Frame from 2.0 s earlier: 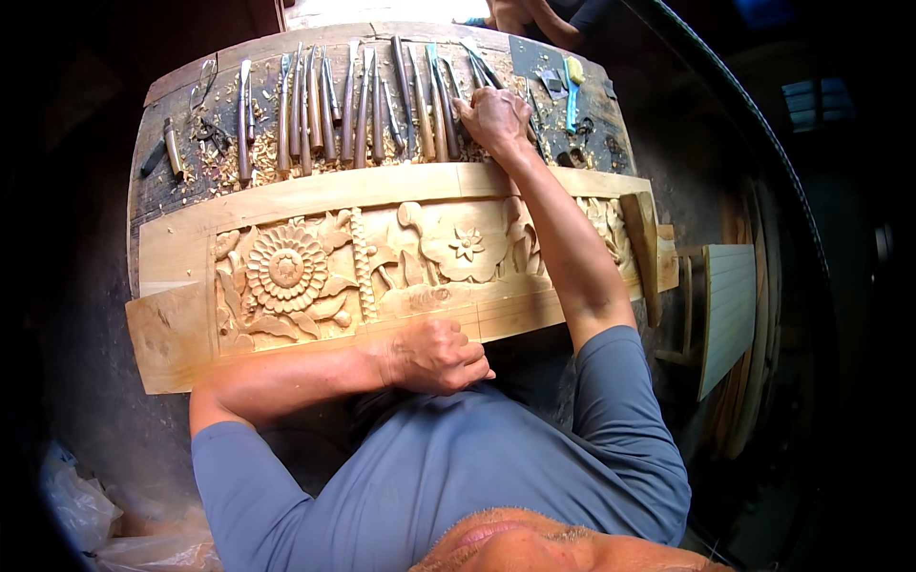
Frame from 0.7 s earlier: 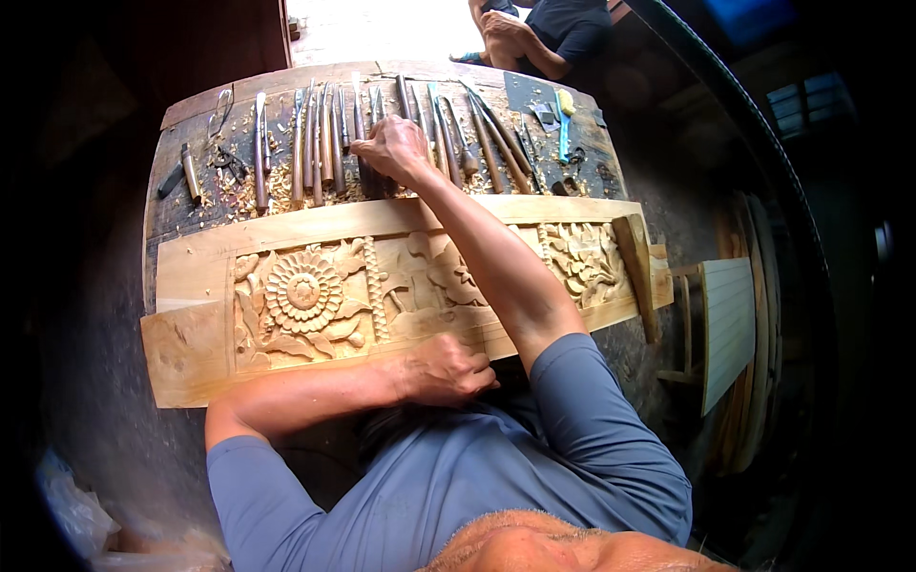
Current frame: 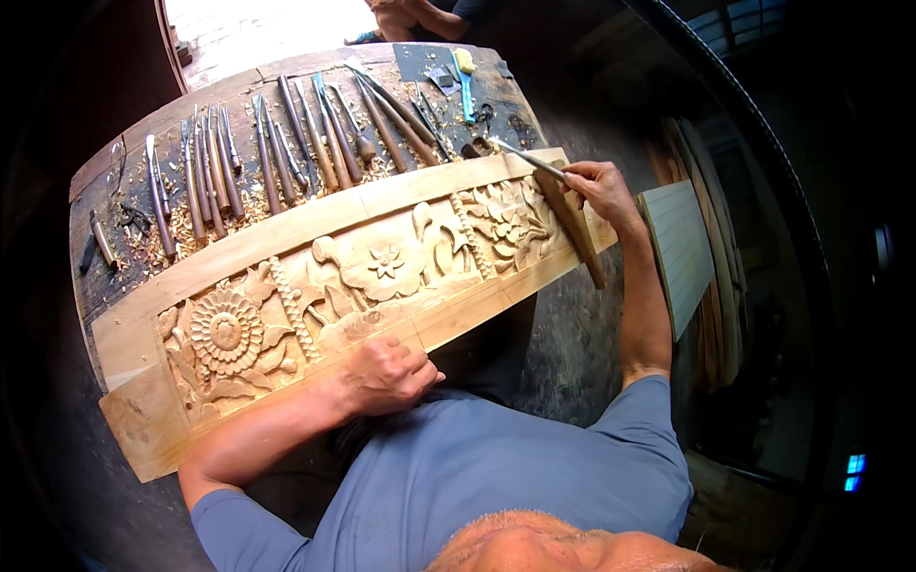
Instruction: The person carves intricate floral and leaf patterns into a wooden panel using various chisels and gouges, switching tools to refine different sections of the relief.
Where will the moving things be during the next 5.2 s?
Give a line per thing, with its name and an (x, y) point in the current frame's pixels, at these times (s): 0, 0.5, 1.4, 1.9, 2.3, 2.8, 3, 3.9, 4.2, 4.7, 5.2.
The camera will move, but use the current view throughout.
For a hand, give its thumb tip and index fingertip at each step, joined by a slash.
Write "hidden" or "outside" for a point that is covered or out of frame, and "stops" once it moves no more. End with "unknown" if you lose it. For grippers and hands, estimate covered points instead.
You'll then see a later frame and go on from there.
wood-handled chisel with flared flat blade: (544, 166) (542, 148) (405, 371) (403, 368) (404, 367) (401, 368) (401, 368) (402, 371) (396, 367) stops
left hand: (438, 379)/(410, 377) (437, 383)/(410, 380) (447, 380)/(398, 367) (450, 389)/(402, 366) (447, 383)/(401, 367) (448, 379)/(401, 367) (447, 379)/(404, 369) (443, 363)/(404, 370) (441, 358)/(404, 366) (445, 371)/(405, 369) (439, 357)/(404, 367)
right hand: (563, 172)/(555, 170) (556, 142)/(556, 148) (460, 443)/(450, 391) (443, 422)/(432, 386) (452, 408)/(432, 377) (447, 397)/(435, 382) (444, 398)/(433, 383) (439, 396)/(429, 381) (437, 395)/(425, 377) (444, 394)/(431, 380) (432, 395)/(423, 378)

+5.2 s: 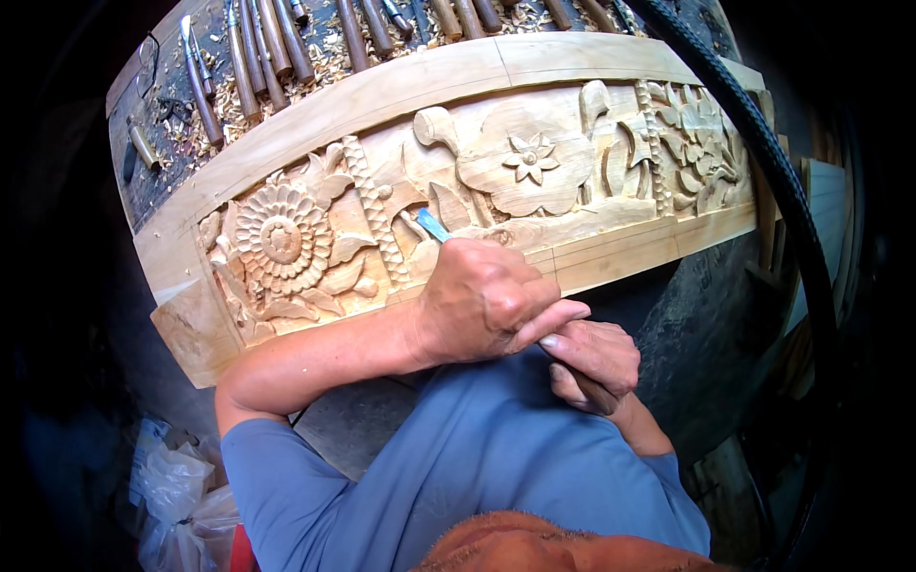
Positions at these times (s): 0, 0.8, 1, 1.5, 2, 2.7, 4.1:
wood-handled chisel with flared flat blade: (512, 307) (520, 319) (520, 319) (515, 317) (509, 314) (537, 315) (516, 318)
left hand: (573, 314)/(524, 312) (571, 375)/(525, 332) (570, 373)/(524, 331) (579, 355)/(519, 326) (579, 344)/(515, 321) (570, 396)/(563, 332) (570, 382)/(518, 329)
right hand: (547, 351)/(545, 341) (549, 364)/(553, 345) (546, 364)/(550, 346) (551, 359)/(550, 353) (541, 360)/(536, 349) (571, 383)/(569, 345) (531, 367)/(543, 344)

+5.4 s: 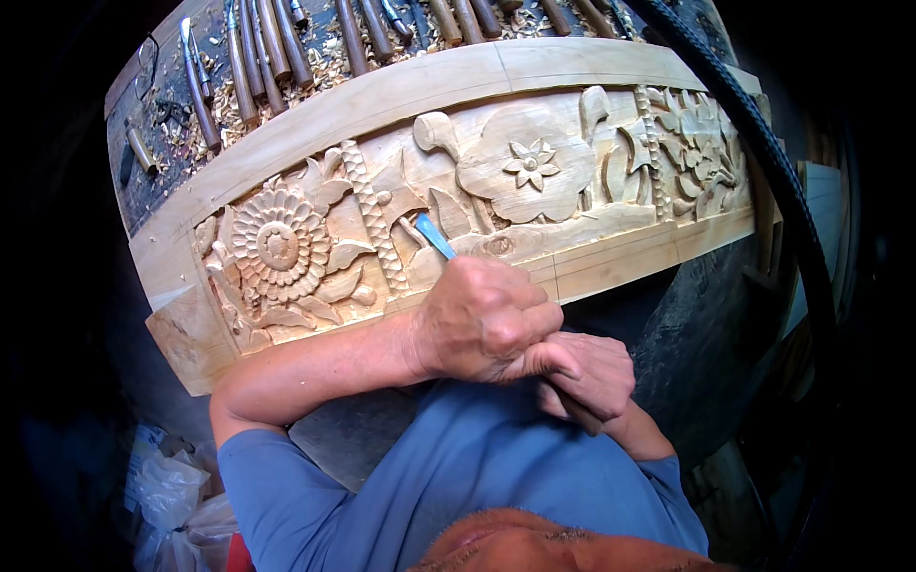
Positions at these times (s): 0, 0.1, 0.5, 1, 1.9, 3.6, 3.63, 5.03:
wood-handled chisel with flared flat blade: (508, 323) (503, 320) (526, 323) (543, 308) (538, 300) (525, 339) (524, 334) (499, 323)
left hand: (575, 368)/(516, 332) (576, 360)/(516, 326) (580, 380)/(534, 329) (585, 361)/(548, 313) (581, 365)/(545, 307) (537, 361)/(549, 334) (526, 352)/(537, 326) (475, 294)/(459, 259)
right hand: (531, 365)/(533, 350) (529, 364)/(531, 348) (554, 364)/(560, 337) (576, 346)/(576, 317) (572, 343)/(570, 317) (529, 433)/(541, 381) (525, 427)/(536, 380) (525, 373)/(510, 360)

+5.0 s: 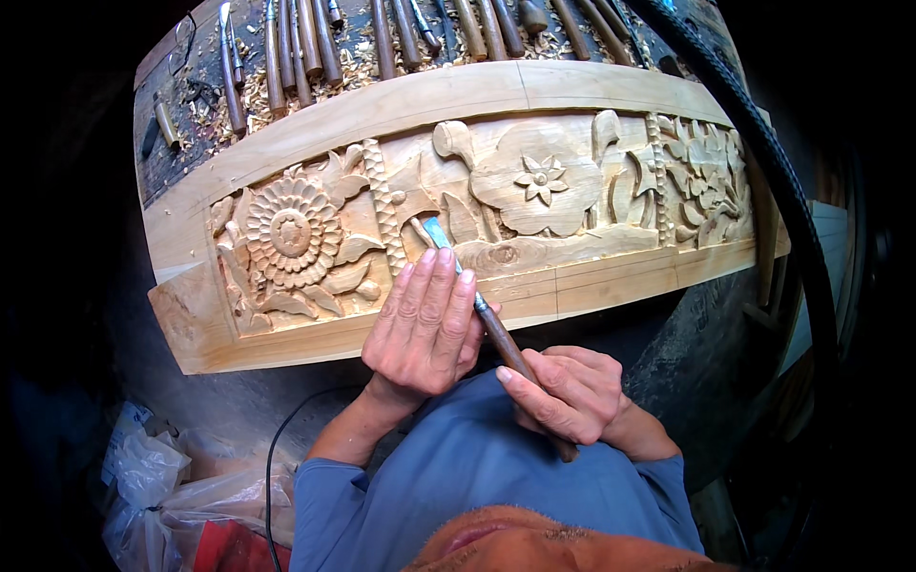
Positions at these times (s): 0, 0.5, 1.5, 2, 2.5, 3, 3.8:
wood-handled chisel with flared flat blade: (497, 332) (487, 331) (536, 366) (465, 341) (465, 343) (463, 341) (481, 346)
left hand: (476, 303)/(464, 266) (467, 293)/(453, 261) (513, 317)/(517, 289) (447, 295)/(444, 266) (447, 301)/(447, 271) (445, 294)/(445, 267) (468, 297)/(470, 264)
right hand: (518, 384)/(505, 367) (510, 376)/(494, 365) (509, 440)/(528, 412) (438, 439)/(477, 416) (436, 448)/(470, 418) (433, 452)/(471, 415) (452, 456)/(484, 419)

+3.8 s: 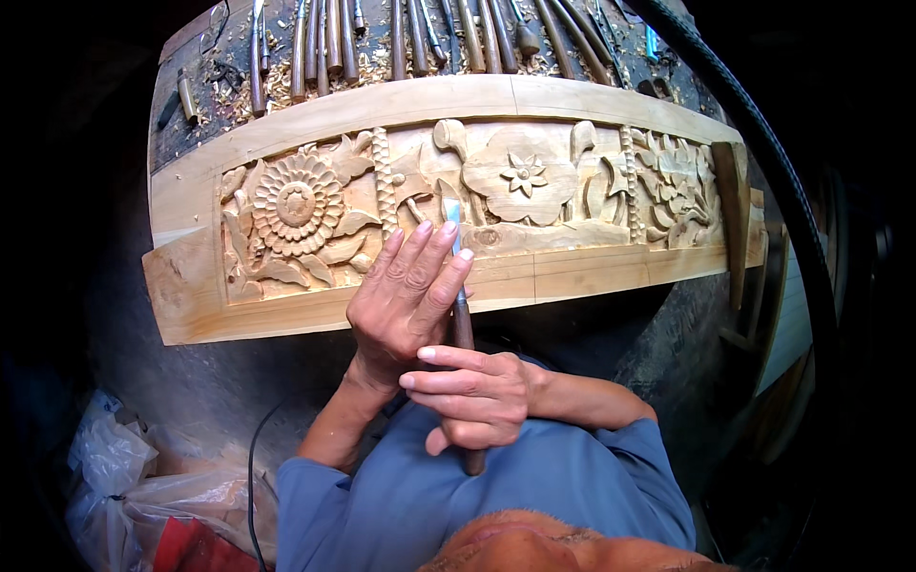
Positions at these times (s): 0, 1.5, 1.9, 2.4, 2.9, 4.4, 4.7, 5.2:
wood-handled chisel with flared flat blade: (462, 329) (450, 312) (441, 332) (525, 358) (492, 326) (500, 291) (501, 300) (500, 292)
left hand: (453, 283)/(456, 250) (427, 277)/(427, 244) (443, 295)/(448, 264) (512, 309)/(528, 279) (462, 294)/(465, 267) (455, 268)/(455, 234) (456, 272)/(461, 241) (456, 274)/(455, 242)
right hand: (429, 440)/(462, 405) (430, 405)/(469, 378) (396, 441)/(430, 408) (482, 432)/(504, 407) (489, 379)/(500, 332) (528, 316)/(510, 298) (522, 333)/(513, 313) (535, 323)/(516, 295)

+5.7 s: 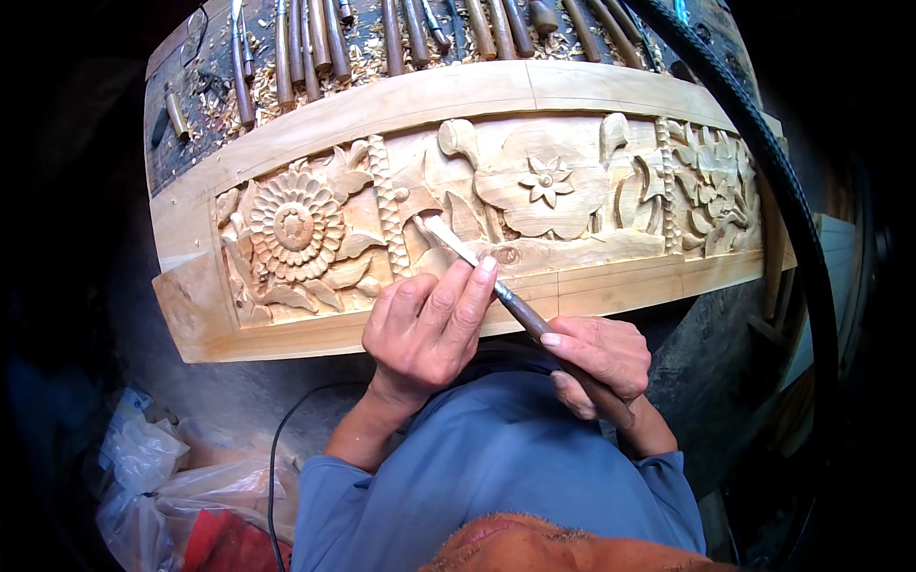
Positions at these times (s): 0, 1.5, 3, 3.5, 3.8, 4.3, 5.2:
wood-handled chisel with flared flat blade: (522, 313) (502, 322) (566, 359) (550, 299) (547, 293) (570, 262) (556, 323)
left hand: (480, 289)/(484, 260) (457, 297)/(461, 269) (395, 276)/(385, 256) (478, 275)/(489, 245) (484, 266)/(482, 240) (496, 267)/(477, 219) (494, 292)/(496, 264)
right hand: (547, 367)/(542, 337) (524, 358)/(515, 342) (609, 407)/(591, 365) (585, 348)/(568, 304) (582, 339)/(564, 295) (605, 284)/(575, 241) (579, 366)/(558, 316)

